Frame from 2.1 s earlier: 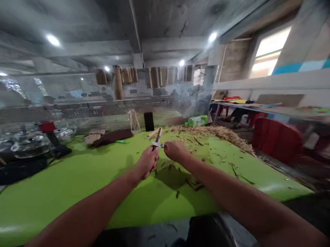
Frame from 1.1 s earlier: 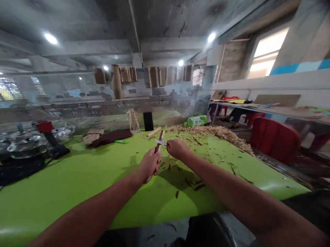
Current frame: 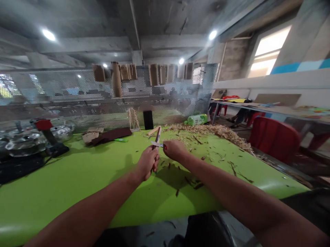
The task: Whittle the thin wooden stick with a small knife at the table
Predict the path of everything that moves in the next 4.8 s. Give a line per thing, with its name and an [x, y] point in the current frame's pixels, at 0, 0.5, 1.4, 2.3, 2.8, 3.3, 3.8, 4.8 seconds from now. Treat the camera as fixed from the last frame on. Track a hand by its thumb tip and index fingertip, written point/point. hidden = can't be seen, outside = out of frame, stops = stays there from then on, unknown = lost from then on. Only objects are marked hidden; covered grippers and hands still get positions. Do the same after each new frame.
thin wooden stick: [157, 142] [156, 144] [163, 144] [171, 149] [156, 142] [173, 150] [157, 143] [158, 144]
small knife with red-orange handle: [162, 145] [181, 133] [188, 130] [190, 132] [162, 146] [187, 132] [164, 145] [175, 136]
left hand: [159, 149]/[160, 150] [160, 150]/[162, 148] [164, 153]/[165, 150] [170, 157]/[171, 154] [160, 150]/[159, 152] [170, 158]/[170, 154] [160, 150]/[160, 153] [160, 149]/[162, 148]
right hand: [164, 147]/[165, 150] [181, 135]/[180, 136] [189, 134]/[187, 134] [190, 135]/[189, 136] [165, 147]/[165, 149] [187, 136]/[187, 137] [165, 147]/[165, 148] [175, 138]/[175, 139]

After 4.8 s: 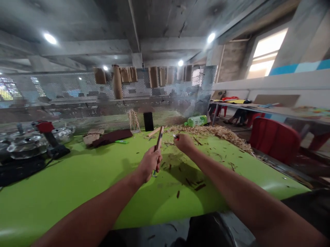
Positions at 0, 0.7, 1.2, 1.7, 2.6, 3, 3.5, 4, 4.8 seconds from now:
thin wooden stick: [158, 145] [169, 146] [158, 144] [172, 154] [166, 151] [158, 147] [162, 149] [154, 145] [169, 150]
small knife with red-orange handle: [175, 137] [190, 131] [164, 147] [184, 133] [177, 134] [174, 137] [174, 136] [173, 140] [185, 134]
left hand: [160, 151]/[163, 149] [169, 156]/[171, 154] [162, 152]/[161, 153] [172, 159]/[171, 157] [170, 159]/[170, 157] [161, 151]/[161, 150] [167, 157]/[167, 155] [158, 149]/[158, 147] [169, 158]/[168, 149]
right hand: [175, 139]/[175, 140] [190, 135]/[189, 136] [167, 148]/[167, 149] [185, 137]/[185, 139] [181, 139]/[180, 140] [175, 140]/[174, 141] [179, 138]/[178, 139] [171, 142]/[171, 143] [186, 138]/[185, 139]

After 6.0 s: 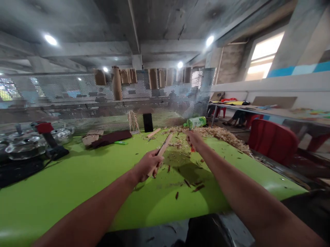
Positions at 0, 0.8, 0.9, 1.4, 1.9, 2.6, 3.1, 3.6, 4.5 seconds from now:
thin wooden stick: [162, 150] [148, 139] [144, 141] [152, 147] [156, 145] [155, 147] [156, 149] [153, 147] [153, 145]
small knife with red-orange handle: [190, 139] [171, 144] [168, 146] [165, 144] [161, 148] [161, 147] [166, 142] [160, 148] [160, 148]
left hand: [164, 160]/[166, 153] [155, 145]/[154, 139] [154, 143]/[154, 143] [156, 150]/[153, 148] [160, 156]/[159, 149] [159, 155]/[157, 150] [163, 160]/[162, 149] [159, 155]/[156, 149] [158, 155]/[156, 148]
right hand: [183, 131]/[182, 135] [161, 142]/[165, 147] [157, 147]/[162, 152] [165, 147]/[165, 149] [163, 149]/[163, 151] [163, 149]/[163, 152] [170, 143]/[169, 145] [164, 149]/[164, 152] [163, 150]/[163, 153]

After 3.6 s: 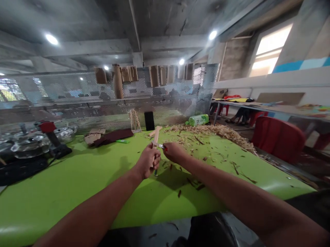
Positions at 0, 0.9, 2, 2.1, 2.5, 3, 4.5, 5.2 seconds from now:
thin wooden stick: [155, 145] [154, 143] [156, 146] [156, 146] [158, 144] [180, 157] [180, 155] [157, 146]
small knife with red-orange handle: [162, 146] [162, 147] [172, 139] [164, 146] [164, 148] hidden [202, 130] [165, 145]
left hand: [161, 153]/[158, 147] [160, 154]/[158, 147] [162, 153]/[161, 144] [162, 153]/[161, 145] [164, 154]/[163, 149] [175, 164]/[175, 154] [176, 170]/[178, 158] [163, 154]/[162, 147]
right hand: [165, 148]/[165, 151] [165, 149]/[165, 152] [172, 142]/[172, 143] [166, 147]/[166, 149] [167, 148]/[167, 149] unknown

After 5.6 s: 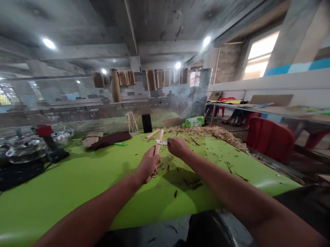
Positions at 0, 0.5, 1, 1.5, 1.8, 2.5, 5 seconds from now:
thin wooden stick: [157, 148] [159, 149] [156, 147] [172, 154] [160, 146] [164, 148] [171, 153]
small knife with red-orange handle: [166, 143] [190, 130] [163, 146] [186, 131] [183, 137] [183, 132] [187, 133]
left hand: [161, 157]/[160, 147] [165, 161]/[163, 150] [160, 153]/[161, 149] [171, 163]/[170, 153] [161, 154]/[162, 149] [163, 161]/[165, 149] [169, 160]/[170, 156]
right hand: [168, 145]/[168, 146] [191, 133]/[191, 134] [166, 146]/[166, 148] [186, 136]/[186, 137] [175, 132]/[172, 135] [176, 130]/[176, 132] [186, 137]/[185, 138]

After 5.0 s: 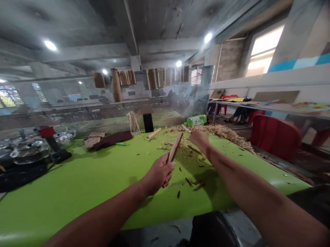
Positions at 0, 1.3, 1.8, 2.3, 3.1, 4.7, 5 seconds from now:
thin wooden stick: [173, 152] [159, 147] [166, 147] [159, 147] [184, 162] [157, 154] [172, 159]
small knife with red-orange handle: [189, 132] [168, 141] [205, 130] [167, 141] [204, 129] [166, 142] [186, 131]
left hand: [171, 160]/[172, 156] [163, 151]/[163, 153] [169, 157]/[170, 156] [164, 153]/[164, 154] [177, 165]/[177, 164] [162, 149]/[162, 152] [173, 159]/[173, 158]
right hand: [188, 136]/[187, 138] [170, 141]/[171, 142] [201, 132]/[201, 133] [170, 143]/[169, 145] [202, 132]/[202, 134] [169, 144]/[169, 146] [186, 137]/[186, 138]

